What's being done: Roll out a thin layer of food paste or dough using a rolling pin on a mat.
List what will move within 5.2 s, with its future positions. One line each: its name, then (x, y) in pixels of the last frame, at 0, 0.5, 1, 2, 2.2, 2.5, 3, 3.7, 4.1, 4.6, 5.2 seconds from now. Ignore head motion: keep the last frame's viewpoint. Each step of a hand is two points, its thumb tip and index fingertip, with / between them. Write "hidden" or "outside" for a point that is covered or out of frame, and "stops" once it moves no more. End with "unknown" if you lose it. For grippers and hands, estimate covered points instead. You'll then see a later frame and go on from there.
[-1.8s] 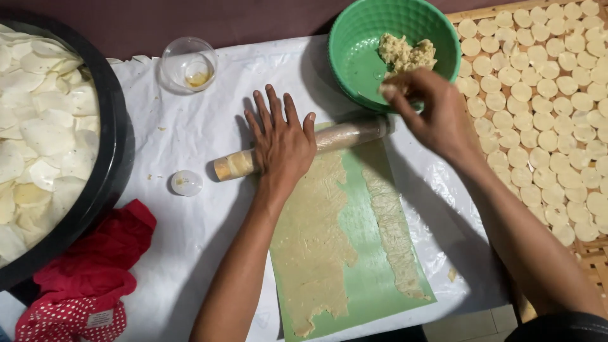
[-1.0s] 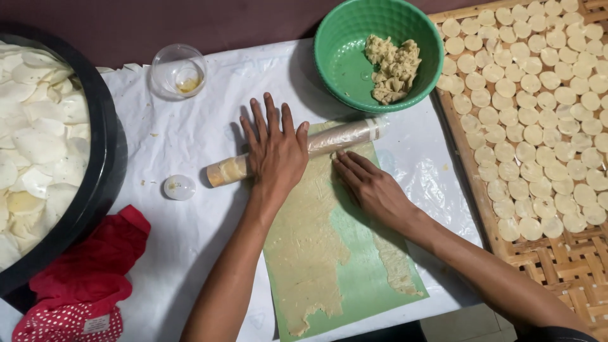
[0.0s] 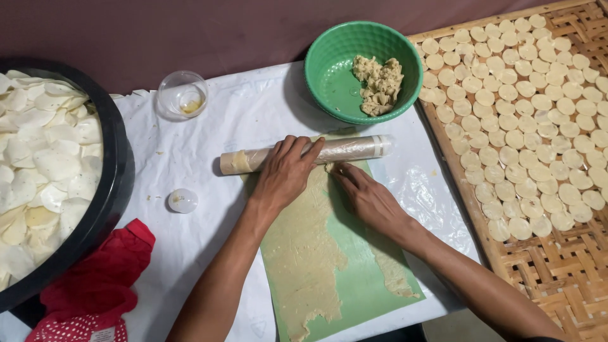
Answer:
plastic-wrapped wooden rolling pin: (306, 154) (303, 163) (307, 184) (311, 195) (311, 168) (307, 167) (308, 158) (263, 139) (211, 112) (255, 106) (249, 114)
thin scrap of dough: hidden hidden hidden hidden hidden hidden hidden hidden (208, 188) (266, 185) (291, 199)
left hand: (312, 163)/(322, 140) (308, 134)/(295, 136) (308, 170)/(291, 142) (326, 194)/(299, 168) (311, 141)/(290, 120) (307, 143)/(283, 118) (282, 178)/(282, 150) (226, 164)/(223, 144) (206, 147)/(206, 132) (259, 150)/(239, 134) (285, 148)/(240, 137)
right hand: (344, 189)/(335, 176) (321, 141)/(322, 137) (322, 180)/(320, 149) (328, 196)/(326, 160) (317, 141)/(318, 118) (311, 144)/(312, 119) (321, 121)/(320, 121) (330, 133)/(324, 122) (291, 173)/(286, 151) (274, 188)/(274, 180) (304, 203)/(283, 190)

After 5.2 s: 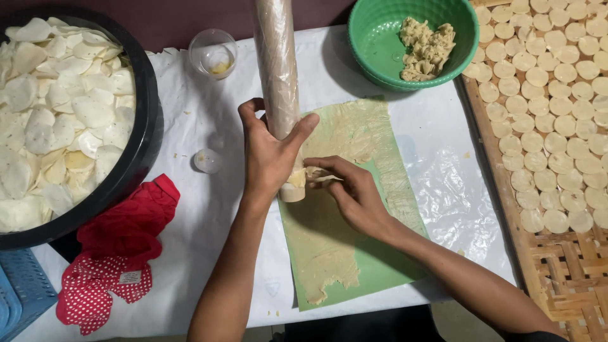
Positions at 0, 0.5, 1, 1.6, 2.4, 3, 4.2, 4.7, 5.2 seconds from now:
plastic-wrapped wooden rolling pin: (279, 81) (272, 79) (240, 77) (249, 81) (267, 81) (269, 84) (279, 85) (321, 127) (328, 132)
thin scrap of dough: (315, 174) (326, 180) (364, 151) (347, 135) (345, 140) (344, 137) (345, 134) hidden hidden
left hand: (314, 119)/(269, 105) (306, 124)/(267, 120) (291, 124)/(246, 127) (291, 133)/(248, 133) (297, 137)/(257, 135) (300, 138)/(260, 135) (300, 146)/(260, 137) (319, 143)/(320, 115) (340, 105)/(324, 81)
right hand: (328, 179)/(308, 164) (310, 192)/(315, 169) (353, 154)/(355, 144) (349, 142)/(348, 138) (345, 145)/(344, 138) (356, 142)/(349, 144) (365, 134)/(363, 128) (437, 105)/(427, 95) (358, 113)/(362, 102)

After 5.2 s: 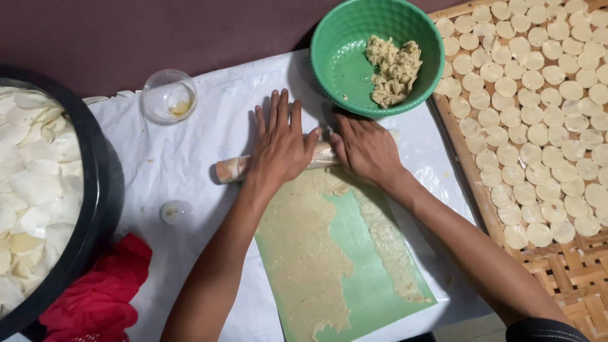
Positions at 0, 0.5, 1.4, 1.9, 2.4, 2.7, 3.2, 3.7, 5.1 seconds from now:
plastic-wrapped wooden rolling pin: (306, 157) (305, 162) (312, 178) (295, 170) (304, 182) (306, 190) (304, 185) (308, 179) (314, 176)
left hand: (315, 129)/(296, 104) (311, 135)/(294, 104) (302, 196)/(292, 166) (280, 186)/(273, 168) (284, 155)/(256, 135) (288, 170)/(263, 141) (295, 174)/(265, 145) (289, 158)/(261, 137) (297, 155)/(275, 134)
right hand: (334, 136)/(338, 124) (330, 150)/(330, 120) (337, 167)/(335, 143) (349, 129)/(350, 128) (322, 131)/(318, 118) (326, 146)/(320, 115) (331, 161)/(327, 120) (390, 55)/(392, 46) (371, 48)/(376, 42)

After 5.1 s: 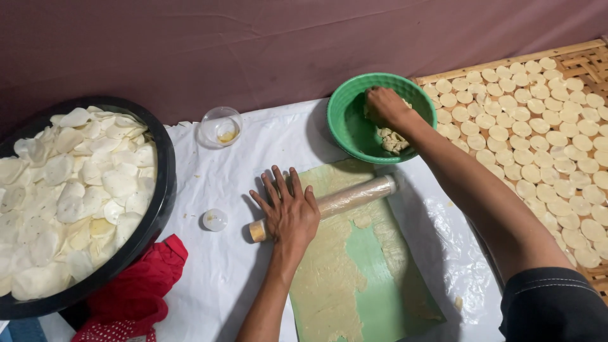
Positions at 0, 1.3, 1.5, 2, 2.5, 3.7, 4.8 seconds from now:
plastic-wrapped wooden rolling pin: (323, 207) (323, 207) (321, 208) (321, 211) (321, 211) (325, 229) (334, 249)
small lump of dough: hidden (374, 106) (378, 116) (357, 220) (348, 225) (351, 238) (351, 238)
left hand: (309, 188)/(291, 171) (305, 189)/(286, 173) (307, 192)/(287, 173) (304, 191)/(286, 177) (306, 192)/(288, 177) (318, 208)/(296, 179) (321, 223)/(293, 202)
right hand: (371, 110)/(375, 106) (369, 103)/(384, 115) (376, 122)/(369, 115) (360, 229)/(356, 216) (352, 240)/(347, 231) (345, 196)/(341, 174) (348, 216)/(349, 186)

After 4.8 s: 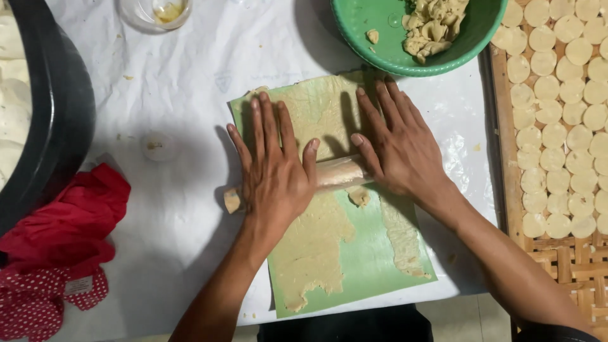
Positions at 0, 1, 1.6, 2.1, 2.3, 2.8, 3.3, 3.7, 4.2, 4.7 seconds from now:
plastic-wrapped wooden rolling pin: (328, 176) (340, 211) (324, 164) (328, 168) (332, 164) (335, 158) (332, 159) (336, 160) (334, 166) (333, 171)
small pinch of dough: hidden hidden hidden hidden hidden hidden (387, 181) (342, 183) (336, 191) (348, 199)
left hand: (314, 141)/(280, 105) (340, 220)/(310, 180) (316, 138)/(280, 95) (318, 147)/(287, 107) (321, 147)/(293, 106) (322, 139)/(295, 100) (307, 117)/(276, 87) (309, 121)/(280, 90) (318, 136)/(294, 102) (314, 144)/(293, 108)
right hand: (355, 136)/(363, 89) (381, 214)/(386, 170) (360, 136)/(372, 86) outside outside outside (380, 185)/(372, 171) (343, 190)/(343, 190) (335, 194)/(340, 189) (355, 209)/(359, 195)

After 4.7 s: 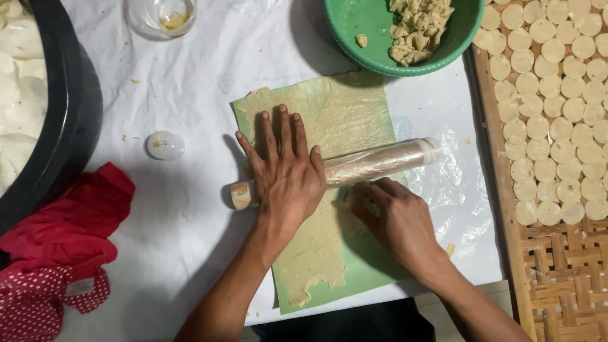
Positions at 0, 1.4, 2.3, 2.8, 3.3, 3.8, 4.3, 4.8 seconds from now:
plastic-wrapped wooden rolling pin: (334, 173) (337, 205) (338, 177) (336, 168) (338, 167) (331, 164) (335, 164) (336, 173)
small pinch of dough: hidden hidden hidden hidden outside (423, 100) (381, 177) (370, 183)
left hand: (316, 147)/(294, 115) (334, 215)/(307, 180) (334, 157)/(298, 123) (331, 147)/(300, 113) (330, 145)/(300, 112) (317, 130)/(286, 104) (317, 124)/(285, 100) (345, 147)/(319, 117)
right hand: (357, 209)/(360, 195) (348, 193)/(362, 149) (348, 140)/(353, 109) outside outside (426, 101)/(414, 82) (378, 180)/(380, 177) (372, 195)/(370, 190)

